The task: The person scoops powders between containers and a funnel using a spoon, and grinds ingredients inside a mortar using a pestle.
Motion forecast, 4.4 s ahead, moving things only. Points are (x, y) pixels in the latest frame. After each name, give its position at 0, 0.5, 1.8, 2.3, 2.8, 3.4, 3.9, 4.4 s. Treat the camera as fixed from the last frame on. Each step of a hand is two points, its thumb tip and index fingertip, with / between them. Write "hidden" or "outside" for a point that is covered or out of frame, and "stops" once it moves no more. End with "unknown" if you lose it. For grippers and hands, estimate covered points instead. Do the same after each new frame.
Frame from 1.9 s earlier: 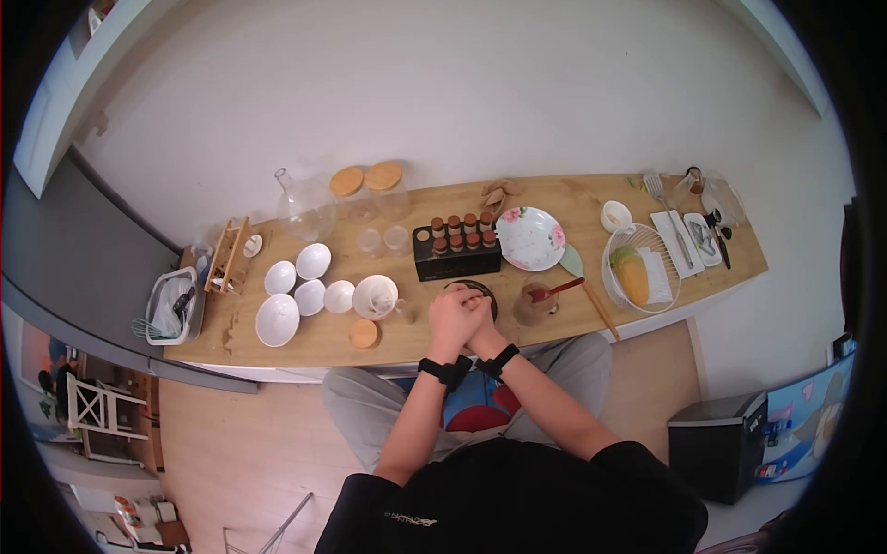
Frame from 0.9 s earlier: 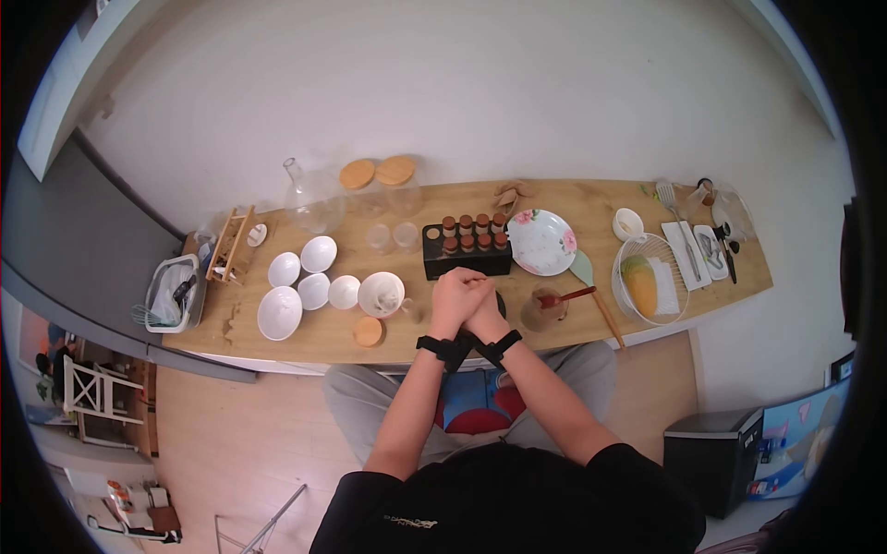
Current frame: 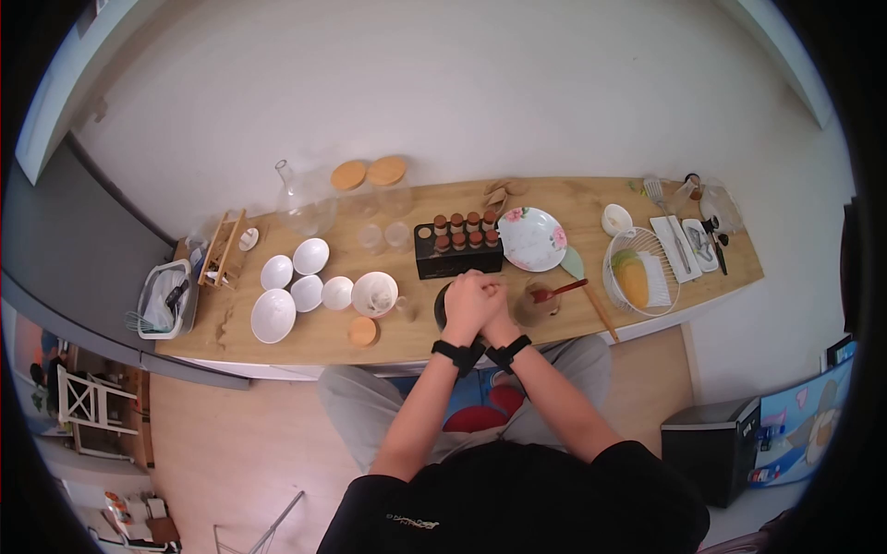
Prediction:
pestle: (481, 294) (461, 288) (467, 307) (489, 296) (477, 288) (457, 286) (457, 305) (479, 309)
left hand: (502, 289)/(494, 285) (480, 278)/(472, 276) (487, 300)/(480, 294) (506, 290)/(499, 286) (495, 283)/(487, 279) (478, 277)/(469, 276) (478, 294)/(472, 291) (499, 303)/(491, 297)

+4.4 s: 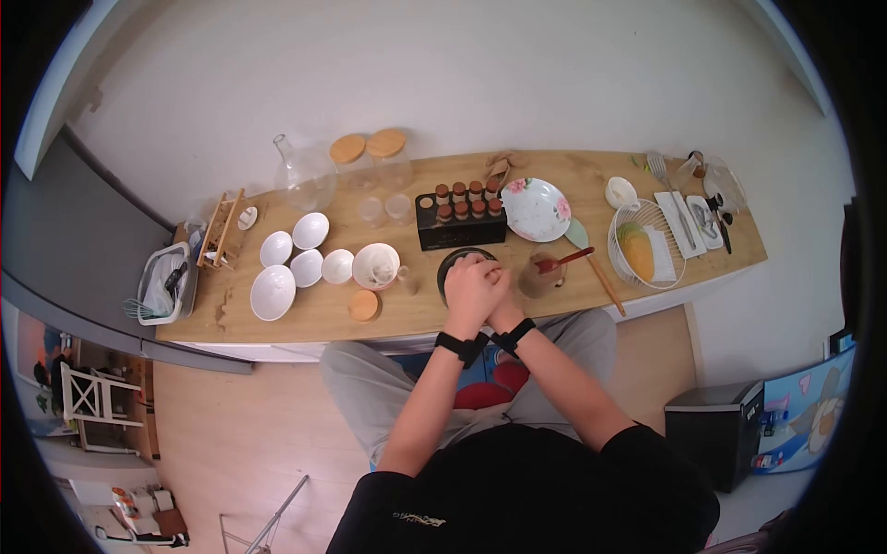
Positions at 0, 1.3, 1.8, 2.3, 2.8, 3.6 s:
pestle: (484, 278) (491, 270) (474, 252) (464, 274) (487, 267) (484, 282)
left hand: (504, 270)/(495, 264) (509, 265)/(502, 260) (495, 245)/(486, 243) (485, 266)/(478, 260) (502, 260)/(495, 255) (503, 276)/(495, 271)
right hand: (467, 290)/(471, 282) (466, 280)/(468, 274) (449, 255)/(449, 251) (446, 272)/(443, 270) (453, 255)/(447, 254) (455, 293)/(452, 288)

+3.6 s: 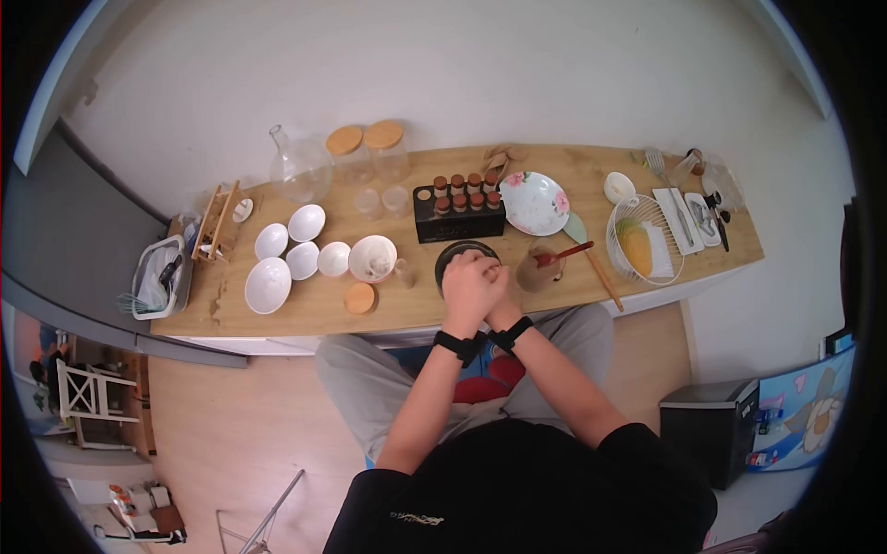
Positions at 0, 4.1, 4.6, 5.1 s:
pestle: (482, 276) (479, 273) (488, 253) (471, 246)
left hand: (502, 269)/(494, 265) (501, 264)/(492, 259) (507, 246)/(498, 242) (492, 236)/(482, 235)

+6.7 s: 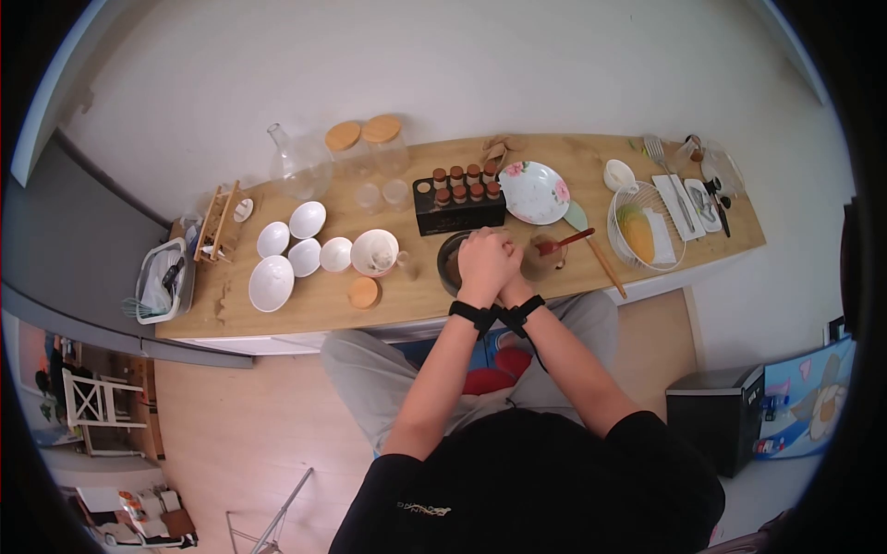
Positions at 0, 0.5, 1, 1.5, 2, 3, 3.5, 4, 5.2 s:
pestle: (496, 253) (476, 239) (467, 251) (487, 263) (486, 245) (468, 254) (477, 260) (487, 244) (461, 240)
left hand: (516, 249)/(507, 243) (498, 230)/(487, 229) (489, 241)/(479, 238) (507, 255)/(500, 249) (506, 237)/(496, 234) (490, 242)/(482, 240) (498, 251)/(490, 246) (507, 236)/(497, 233) (484, 226)/(474, 226)

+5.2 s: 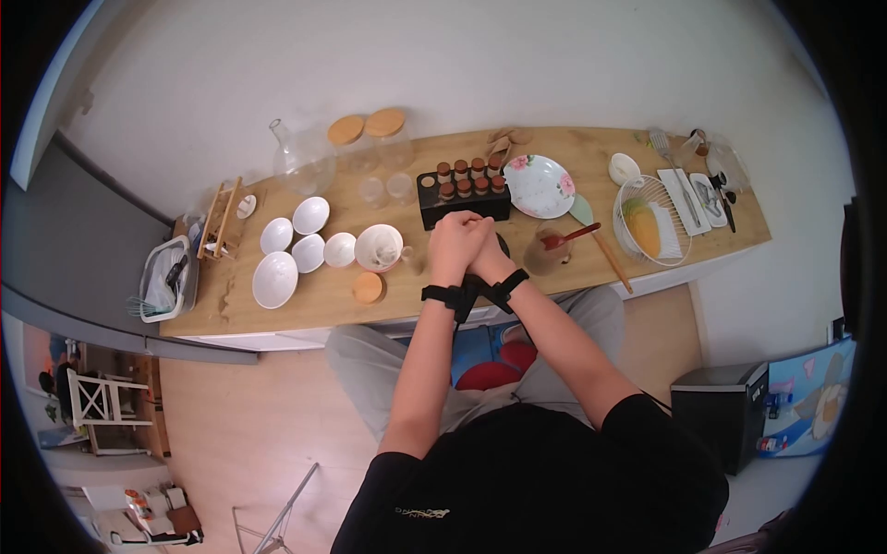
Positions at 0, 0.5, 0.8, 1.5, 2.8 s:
pestle: (466, 234) (474, 255) (481, 234) (487, 235) (467, 241)
left hand: (489, 220)/(479, 220) (499, 246)/(489, 242) (502, 224)/(492, 223) (508, 229)/(499, 226) (490, 230)/(480, 229)

